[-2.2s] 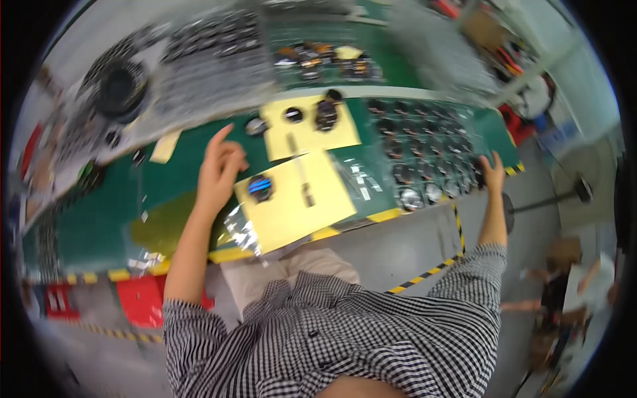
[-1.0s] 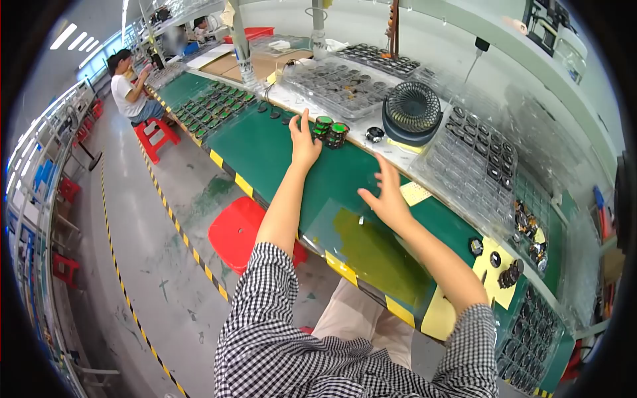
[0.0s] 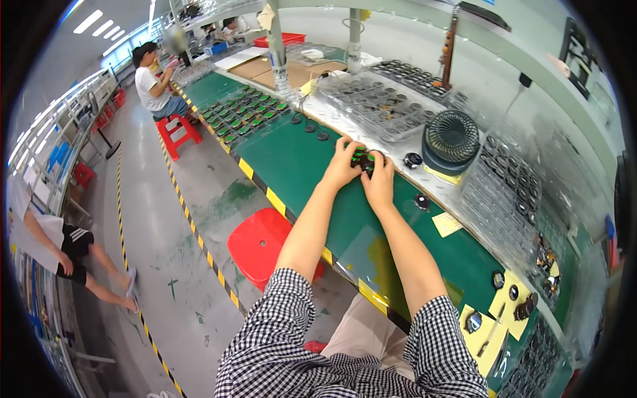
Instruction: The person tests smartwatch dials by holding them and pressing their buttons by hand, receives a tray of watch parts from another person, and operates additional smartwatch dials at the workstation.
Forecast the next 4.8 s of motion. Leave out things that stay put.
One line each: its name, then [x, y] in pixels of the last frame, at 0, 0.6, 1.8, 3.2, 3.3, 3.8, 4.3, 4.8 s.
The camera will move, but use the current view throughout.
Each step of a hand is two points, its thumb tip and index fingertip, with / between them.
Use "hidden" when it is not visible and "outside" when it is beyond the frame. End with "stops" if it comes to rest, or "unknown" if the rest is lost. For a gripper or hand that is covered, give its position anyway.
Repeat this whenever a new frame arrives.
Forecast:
black smartwatch dial: hidden hidden [477, 253] [492, 297] [492, 297] [490, 294] [496, 288] [501, 287]
black smartwatch dial: hidden hidden [499, 273] [507, 308] [507, 308] [506, 305] [508, 302] [518, 304]
stack of green-screen smartwatch dials: [358, 157] [397, 221] [459, 261] stops
stack of green-screen smartwatch dials: [369, 163] [412, 227] [471, 265] stops
left hand: [358, 167]/[361, 145] [398, 236]/[405, 212] [475, 267]/[484, 237] [491, 292]/[498, 289] [492, 291]/[498, 288] [495, 295]/[497, 284] [495, 304]/[503, 276] [494, 294]/[511, 283]
right hand: [365, 175]/[374, 152] [411, 246]/[422, 223] [490, 283]/[504, 262] [517, 302]/[512, 295] [517, 302]/[512, 296] [518, 303]/[512, 291] [510, 305]/[516, 287] [507, 308]/[526, 297]

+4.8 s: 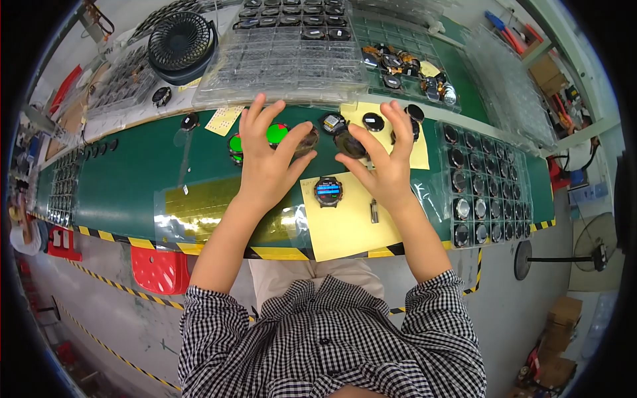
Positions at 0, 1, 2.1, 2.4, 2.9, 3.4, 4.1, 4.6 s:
black smartwatch dial: [304, 140] [306, 141] [306, 141] [307, 142] [307, 141] [301, 132] [332, 160] [330, 163]
black smartwatch dial: [350, 143] [350, 138] [344, 145] [344, 145] [345, 145] [347, 161] [360, 161] [360, 161]
left hand: [307, 152]/[309, 126] [307, 152]/[311, 126] [316, 157]/[310, 121] [316, 161]/[307, 121] [317, 158]/[308, 117] [313, 151]/[296, 108] [306, 148]/[359, 144] [300, 147]/[358, 156]
right hand: [343, 156]/[351, 128] [342, 153]/[349, 118] [356, 140]/[343, 124] [356, 145]/[344, 124] [350, 148]/[344, 124] [344, 178]/[347, 146] [330, 187]/[353, 136] [331, 184]/[354, 141]

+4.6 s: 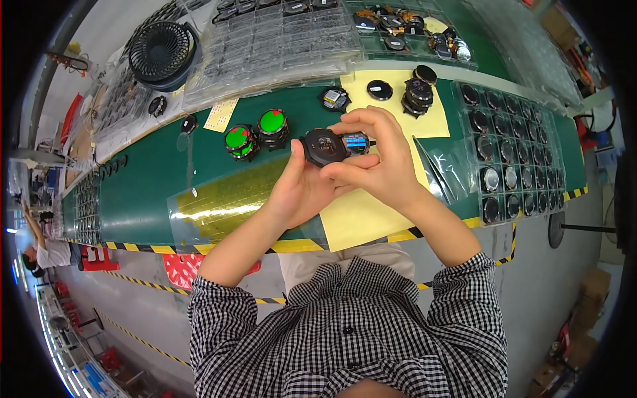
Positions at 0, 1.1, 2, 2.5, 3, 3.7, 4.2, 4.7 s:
black smartwatch dial: [335, 174] [335, 174] [335, 174] [335, 176] [317, 141] [318, 140] [347, 167] [319, 142]
black smartwatch dial: [324, 147] [324, 138] [296, 113] stops
black smartwatch dial: [356, 143] hidden hidden [344, 148] [352, 144] [357, 132] [355, 137] [359, 132]
left hand: [285, 136]/[356, 134] [326, 157]/[320, 121] [268, 128]/[252, 97] [335, 201]/[329, 158] [323, 164]/[313, 121] [324, 162]/[314, 118] [344, 183]/[349, 145] [315, 146]/[318, 119]
right hand: [329, 171]/[348, 117] [326, 146]/[326, 121] [293, 114]/[303, 102] [353, 159]/[354, 126] [357, 166]/[352, 126] [353, 153]/[355, 110] [354, 160]/[349, 113] [369, 124]/[356, 110]

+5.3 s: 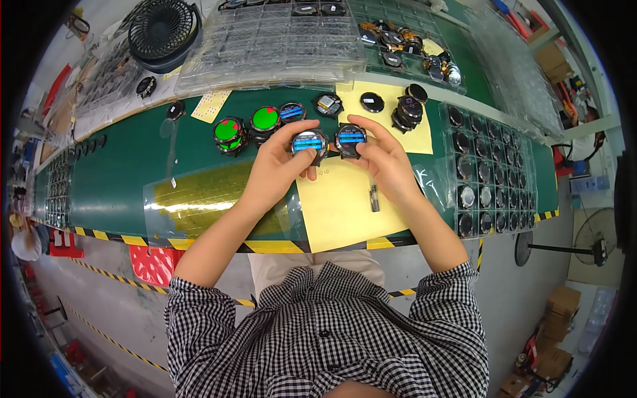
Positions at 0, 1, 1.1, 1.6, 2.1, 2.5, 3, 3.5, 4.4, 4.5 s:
black smartwatch dial: [309, 146] [308, 147] [309, 144] [319, 141] [307, 149] [310, 152] [310, 151] [306, 148] [313, 145] [331, 187]
black smartwatch dial: [350, 140] [350, 142] [350, 139] [350, 143] [348, 147] [349, 148] [351, 148] [350, 148] [362, 139] [367, 141]
left hand: [312, 152]/[317, 125] [314, 152]/[316, 123] [319, 161]/[312, 119] [303, 138]/[322, 139] [308, 153]/[320, 131] [300, 147]/[321, 133] [305, 148]/[320, 131] [306, 149]/[320, 132] [314, 162]/[315, 141] [335, 198]/[336, 183]
right hand: [359, 141]/[349, 118] [355, 144]/[348, 124] [350, 150]/[350, 119] [363, 134]/[345, 134] [358, 147]/[346, 129] [361, 143]/[347, 128] [361, 139]/[349, 127] [360, 145]/[347, 127] [358, 150]/[361, 129] [362, 153]/[364, 133]

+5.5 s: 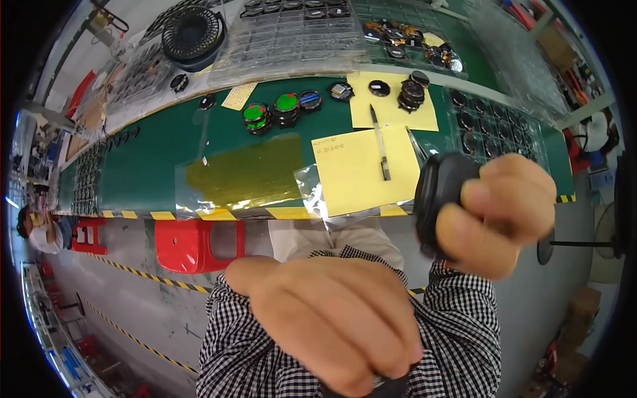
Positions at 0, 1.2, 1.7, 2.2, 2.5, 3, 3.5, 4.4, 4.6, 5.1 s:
black smartwatch dial: [386, 386] [323, 110] [324, 115] [324, 117] [324, 115] [318, 117] [318, 108] [317, 106] [327, 118] [331, 122]
black smartwatch dial: [445, 204] [367, 105] [363, 110] [359, 111] [360, 111] [358, 113] [353, 98] [358, 106] [350, 112] [357, 118]
left hand: [312, 383]/[338, 376] [317, 106]/[328, 93] [312, 99]/[329, 98] [312, 100]/[329, 100] [325, 113]/[330, 99] [338, 119]/[324, 102] [335, 116]/[319, 93] [328, 111]/[318, 91] [349, 129]/[332, 98] [353, 139]/[340, 106]
right hand: [396, 226]/[436, 226] [378, 92]/[360, 87] [379, 88]/[355, 91] [373, 98]/[351, 91] [373, 102]/[353, 89] [373, 98]/[354, 92] [366, 96]/[354, 80] [369, 99]/[350, 91] [373, 94]/[344, 92] [368, 101]/[358, 96]

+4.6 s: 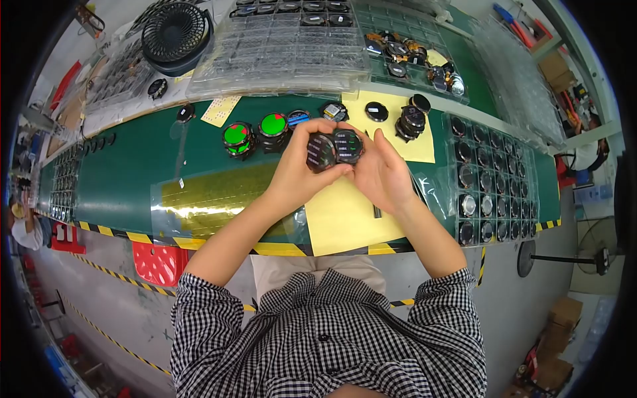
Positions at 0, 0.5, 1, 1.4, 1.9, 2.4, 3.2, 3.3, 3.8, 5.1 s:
black smartwatch dial: [320, 152] [325, 160] [323, 156] [325, 158] [324, 158] [331, 162] [323, 156] [319, 153] [305, 145] [294, 153]
black smartwatch dial: [346, 146] [354, 156] [352, 153] [353, 155] [352, 155] [351, 152] [346, 148] [346, 146] [356, 146] [369, 152]
left hand: [344, 166]/[328, 130] [349, 180]/[337, 142] [345, 176]/[333, 139] [350, 179]/[335, 140] [351, 178]/[334, 140] [349, 174]/[338, 142] [348, 171]/[330, 137] [346, 169]/[326, 132] [325, 144]/[315, 131] [272, 122]/[336, 119]
right hand: [375, 128]/[341, 122] [369, 137]/[358, 129] [367, 134]/[356, 130] [365, 137]/[354, 134] [367, 138]/[354, 132] [348, 154]/[346, 142] [351, 151]/[356, 126] [369, 135]/[358, 116] [384, 126]/[344, 127] [340, 169]/[381, 117]

